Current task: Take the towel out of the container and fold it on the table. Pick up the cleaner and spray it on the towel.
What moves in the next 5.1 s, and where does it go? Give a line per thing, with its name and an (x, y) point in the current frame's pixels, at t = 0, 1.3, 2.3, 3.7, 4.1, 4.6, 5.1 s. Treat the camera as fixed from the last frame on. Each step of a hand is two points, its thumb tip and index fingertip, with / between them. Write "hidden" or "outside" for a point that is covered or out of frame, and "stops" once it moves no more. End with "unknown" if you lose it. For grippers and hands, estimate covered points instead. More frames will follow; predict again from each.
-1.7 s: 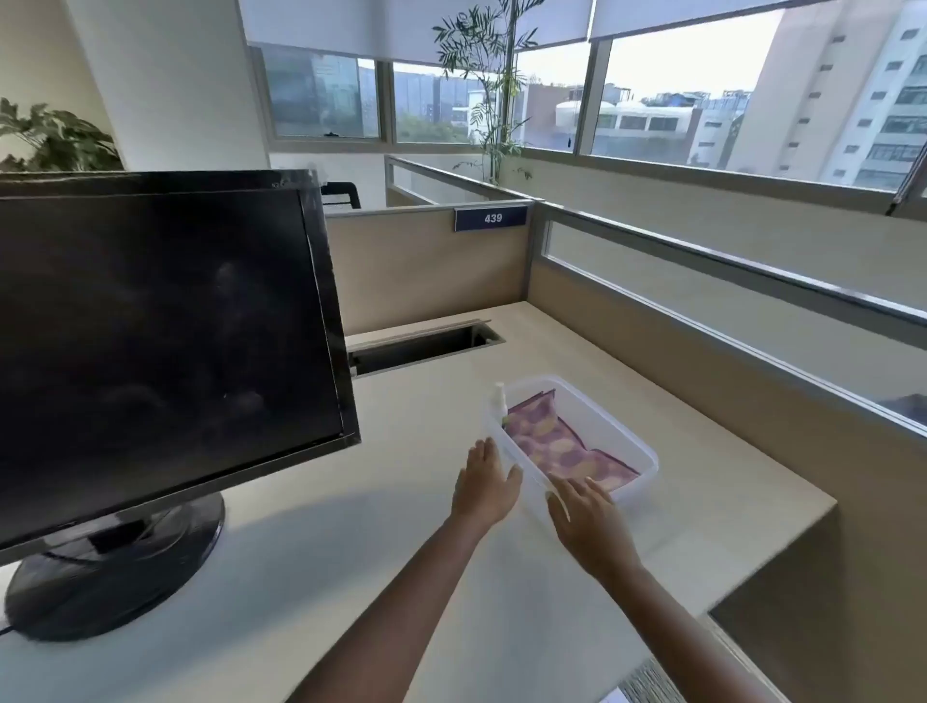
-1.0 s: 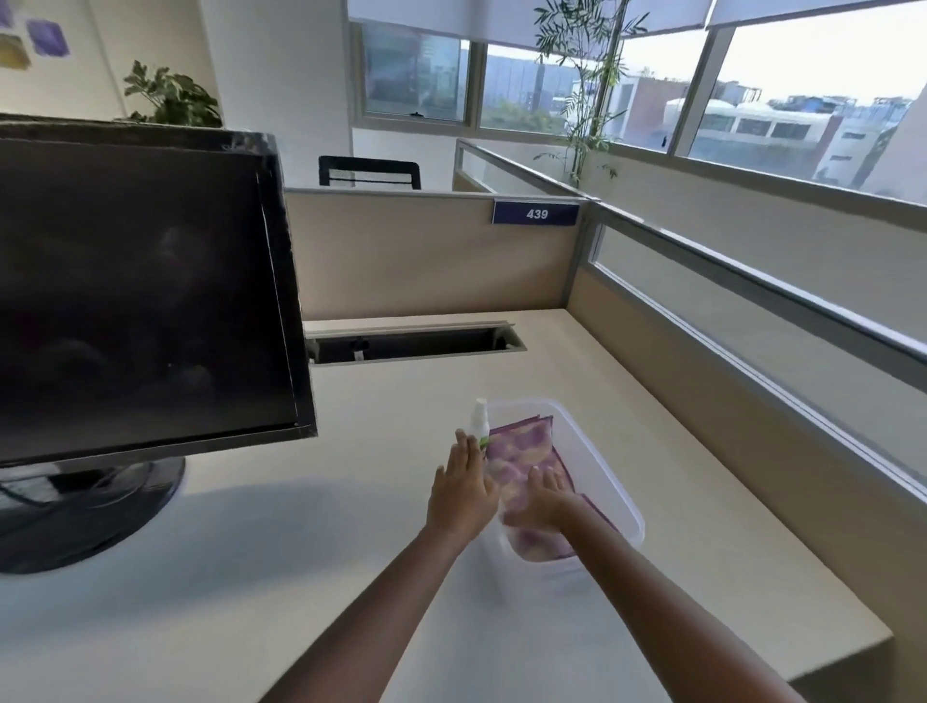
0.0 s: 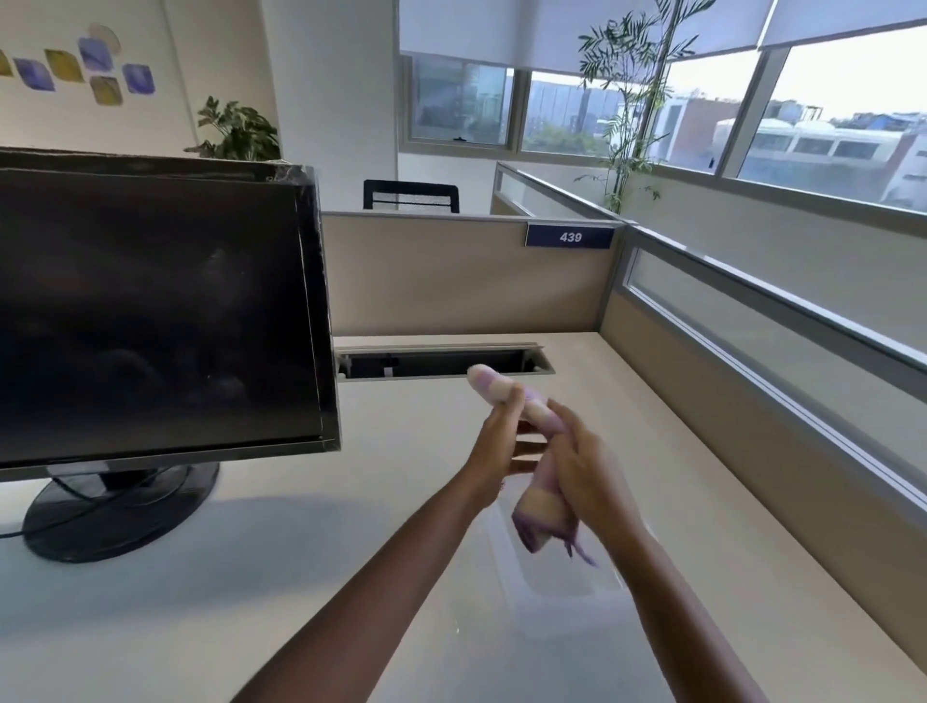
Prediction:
purple and cream patterned towel: (542, 457) (391, 561) (398, 573) (398, 573) (398, 573) (398, 573) (392, 562)
small white spray bottle: (498, 456) (498, 456) (498, 456) (423, 436) (424, 462) (419, 484) (425, 501)
left hand: (522, 386)/(549, 403) (382, 521)/(378, 480) (484, 479)/(482, 443) (434, 488)/(408, 447) (443, 490)/(409, 450) (442, 532)/(443, 504) (394, 533)/(393, 504)
right hand: (553, 417)/(534, 392) (416, 538)/(436, 491) (497, 429)/(506, 418) (450, 404)/(444, 383) (392, 449)/(431, 398) (388, 468)/(418, 416) (411, 510)/(411, 461)

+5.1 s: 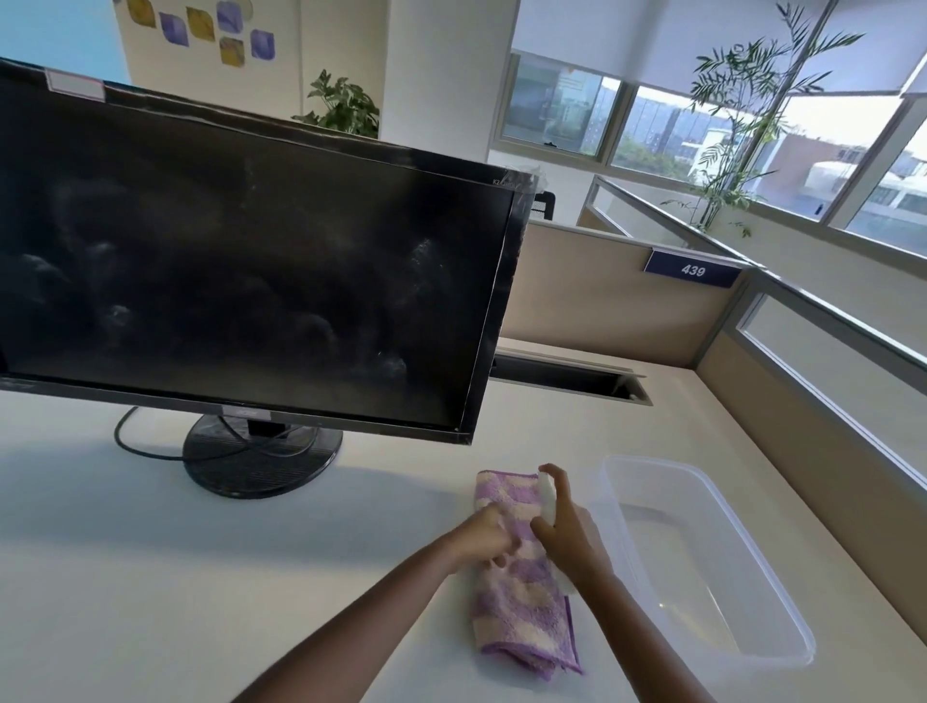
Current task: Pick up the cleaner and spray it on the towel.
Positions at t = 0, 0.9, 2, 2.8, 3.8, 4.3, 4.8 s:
purple and cream patterned towel: (519, 568) (517, 568) (517, 573) (518, 572) (501, 566) (489, 560) (496, 543)
small white spray bottle: (550, 515) (561, 519) (560, 570) (567, 630) (597, 549) (588, 564) (592, 565)
left hand: (521, 540)/(512, 508) (480, 519)/(485, 518) (488, 577)/(490, 580) (488, 584)/(489, 588) (486, 543)/(487, 555) (469, 545)/(476, 553) (488, 500)/(493, 505)
right hand: (535, 520)/(539, 471) (546, 525)/(558, 490) (549, 594)/(545, 524) (560, 647)/(551, 563) (568, 542)/(590, 536) (557, 582)/(587, 560) (526, 571)/(552, 531)

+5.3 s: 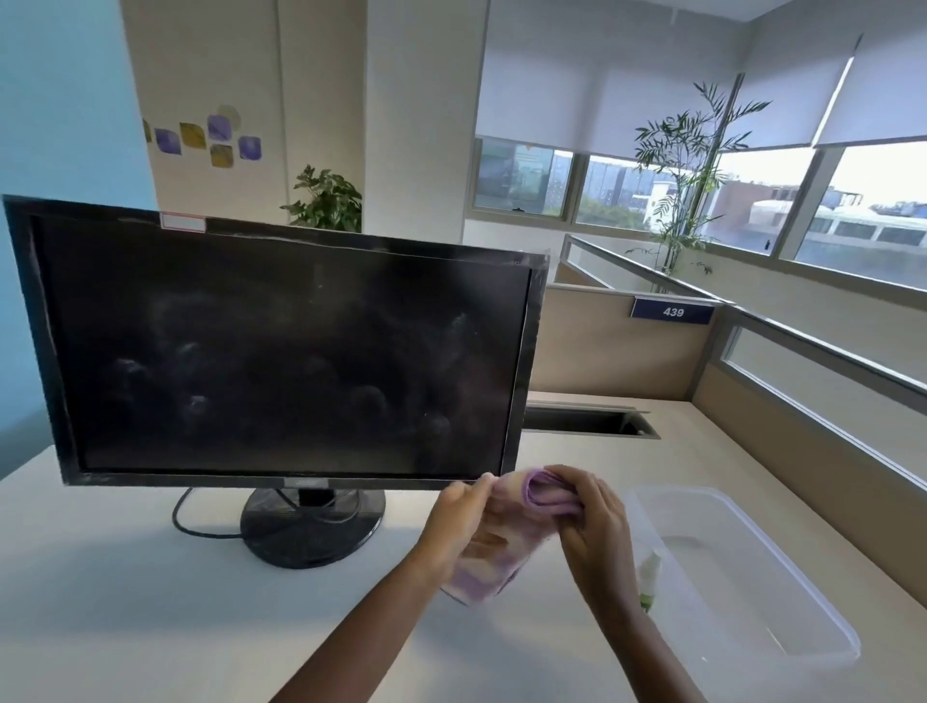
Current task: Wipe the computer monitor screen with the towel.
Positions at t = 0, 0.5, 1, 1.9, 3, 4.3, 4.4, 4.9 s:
purple and cream patterned towel: (507, 533) (471, 540) (339, 468) (202, 289) (151, 321) (194, 315) (133, 323) (298, 335)
left hand: (492, 473)/(502, 499) (468, 436)/(464, 424) (353, 385)/(351, 392) (29, 190)/(48, 167) outside/(72, 195) outside/(66, 197) outside/(71, 196) (54, 205)/(81, 204)
right hand: (554, 504)/(545, 477) (500, 441)/(486, 419) (300, 479)/(354, 399) (185, 237)/(228, 204) (147, 281)/(151, 240) (182, 273)/(241, 249) (112, 289)/(150, 244) (294, 313)/(292, 265)

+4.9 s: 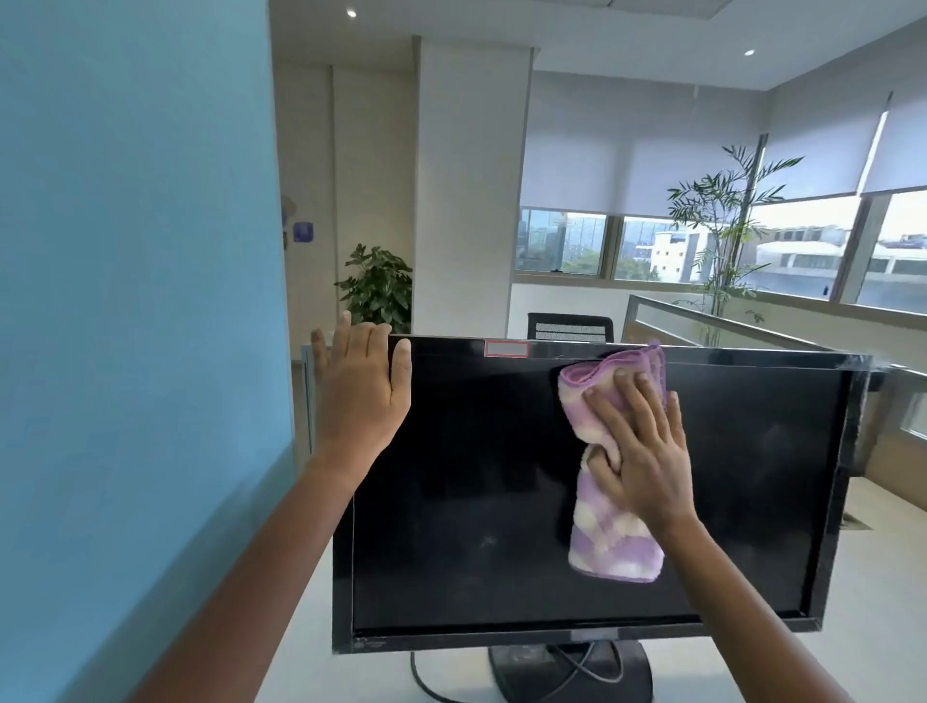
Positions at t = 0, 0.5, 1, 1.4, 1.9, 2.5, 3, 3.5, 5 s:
purple and cream patterned towel: (611, 464) (591, 467) (737, 461) (733, 457) (712, 468) (709, 465) (759, 502) (735, 471) (675, 519)
left hand: (399, 345)/(386, 335) (549, 359)/(516, 339) (640, 368)/(604, 349) (635, 368)/(598, 356) (658, 362)/(609, 350) (707, 373)/(660, 351) (695, 382)/(661, 352) (687, 388)/(665, 342) (497, 394)/(478, 333)
right hand: (596, 436)/(594, 383) (567, 427)/(597, 375) (704, 431)/(706, 380) (743, 416)/(792, 394) (680, 454)/(672, 402) (675, 442)/(702, 386) (774, 475)/(816, 449) (726, 429)/(773, 395) (684, 474)/(729, 458)

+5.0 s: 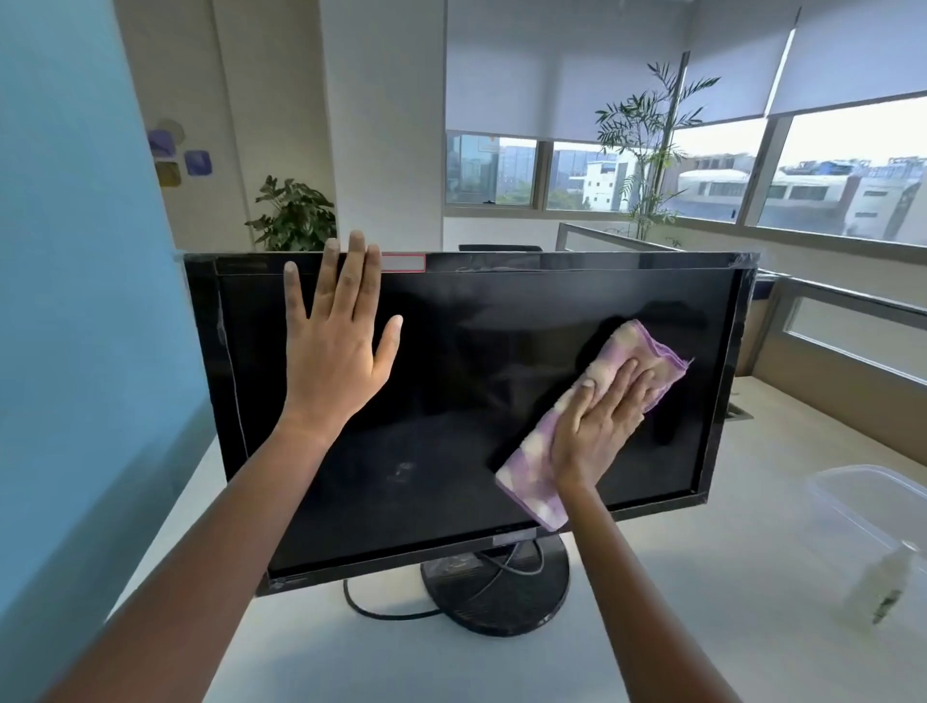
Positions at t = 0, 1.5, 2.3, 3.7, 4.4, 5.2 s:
purple and cream patterned towel: (582, 423) (389, 446) (372, 538) (460, 406) (510, 369) (498, 490)
left hand: (394, 314)/(367, 245) (229, 399)/(204, 361) (219, 451)/(211, 406) (345, 452)/(311, 407) (429, 294)/(394, 230) (451, 277)/(410, 235)
right hand: (590, 380)/(631, 362) (367, 439)/(337, 395) (356, 565)/(307, 546) (443, 409)/(415, 361) (500, 350)/(479, 317) (496, 468)/(456, 459)

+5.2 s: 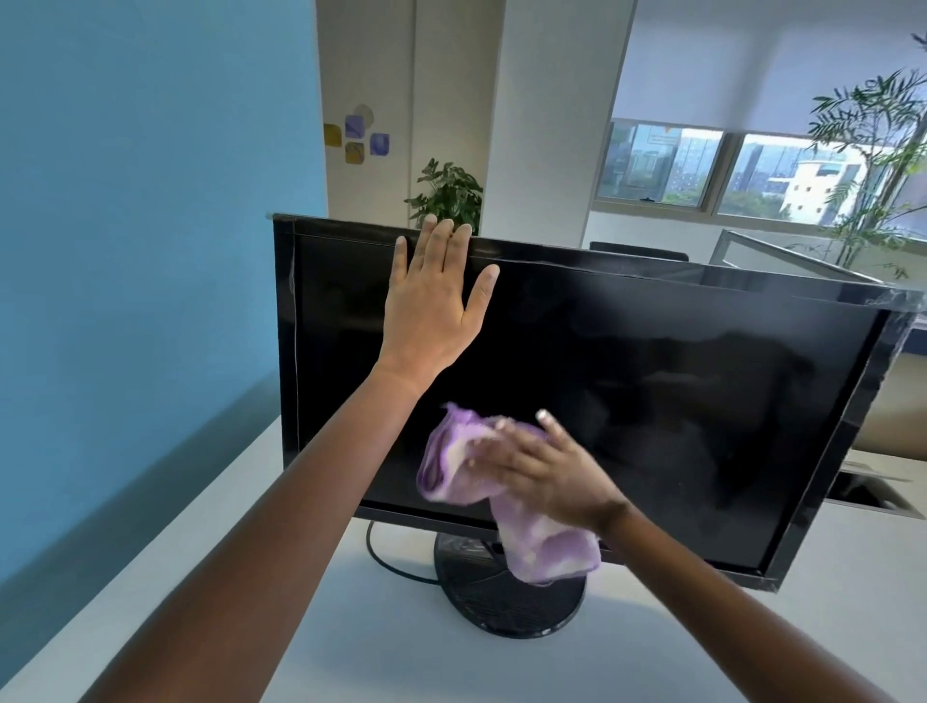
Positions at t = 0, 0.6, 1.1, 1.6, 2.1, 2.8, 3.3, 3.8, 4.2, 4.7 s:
purple and cream patterned towel: (510, 490) (586, 435) (616, 458) (669, 432) (687, 483) (660, 382) (694, 540) (628, 521) (577, 533) (668, 541)
left hand: (486, 265)/(461, 220) (545, 275)/(515, 225) (599, 285)/(565, 230) (620, 293)/(584, 235) (616, 297)/(584, 231) (617, 296)/(587, 232) (625, 299)/(588, 235) (624, 299)/(590, 236) (612, 298)/(590, 236) (612, 294)/(590, 237)
right hand: (515, 468)/(476, 447) (568, 419)/(557, 380) (608, 444)/(592, 416) (643, 427)/(662, 379) (674, 473)/(670, 429) (643, 371)/(684, 323) (688, 515)/(758, 536) (663, 498)/(691, 522) (595, 489)/(648, 509) (692, 497)/(741, 515)

